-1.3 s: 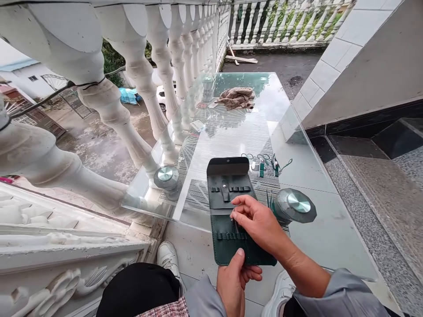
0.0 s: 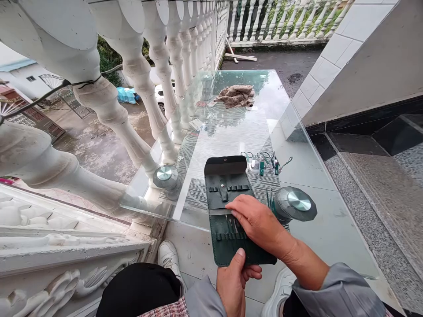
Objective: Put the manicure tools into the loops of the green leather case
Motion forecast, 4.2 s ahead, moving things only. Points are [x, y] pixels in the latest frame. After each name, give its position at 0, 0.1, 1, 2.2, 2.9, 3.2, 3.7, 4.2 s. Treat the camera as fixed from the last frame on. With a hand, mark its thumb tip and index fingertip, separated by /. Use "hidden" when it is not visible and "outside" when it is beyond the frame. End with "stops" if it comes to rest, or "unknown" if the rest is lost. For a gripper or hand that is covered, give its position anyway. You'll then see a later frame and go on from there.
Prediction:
right hand: [235, 211]/[226, 213] [239, 209]/[228, 211] [241, 217]/[229, 226] [288, 207]/[288, 212] [300, 207]/[294, 207] stops

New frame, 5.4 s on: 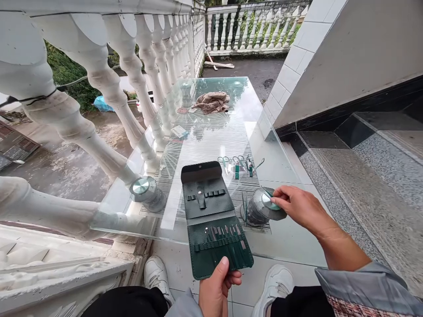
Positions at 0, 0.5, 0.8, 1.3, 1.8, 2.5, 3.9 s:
slim green manicure pick: [268, 193] [283, 190] [299, 188] [282, 182] [242, 187] [263, 181] [203, 231]
left hand: [227, 256]/[223, 255] [225, 256]/[223, 255] [226, 256]/[224, 254] [227, 256]/[224, 255] [224, 260]/[225, 259] [219, 262]/[223, 260] [219, 262]/[222, 260]
right hand: [277, 198]/[276, 201] [292, 194]/[298, 190] [303, 195]/[307, 192] [282, 189]/[278, 174] [241, 194]/[238, 175] [260, 180]/[269, 163] [202, 221]/[198, 214]

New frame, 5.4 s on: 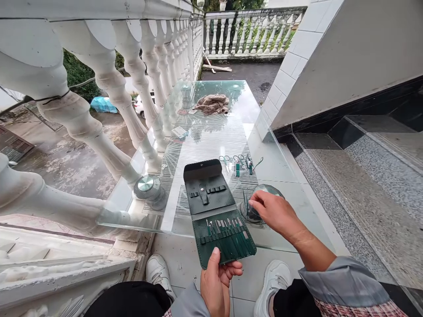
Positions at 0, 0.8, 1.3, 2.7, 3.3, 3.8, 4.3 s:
thin green manicure stick: [247, 203] [248, 206] [246, 202] [203, 224] [205, 226] stops
left hand: [220, 245]/[228, 250] [220, 247]/[229, 252] [218, 246]/[230, 253] [221, 251]/[227, 254] [225, 253]/[226, 255] stops
right hand: [253, 201]/[255, 206] [253, 202]/[253, 206] [262, 205]/[261, 211] [206, 213]/[201, 207] [206, 214]/[199, 209] stops

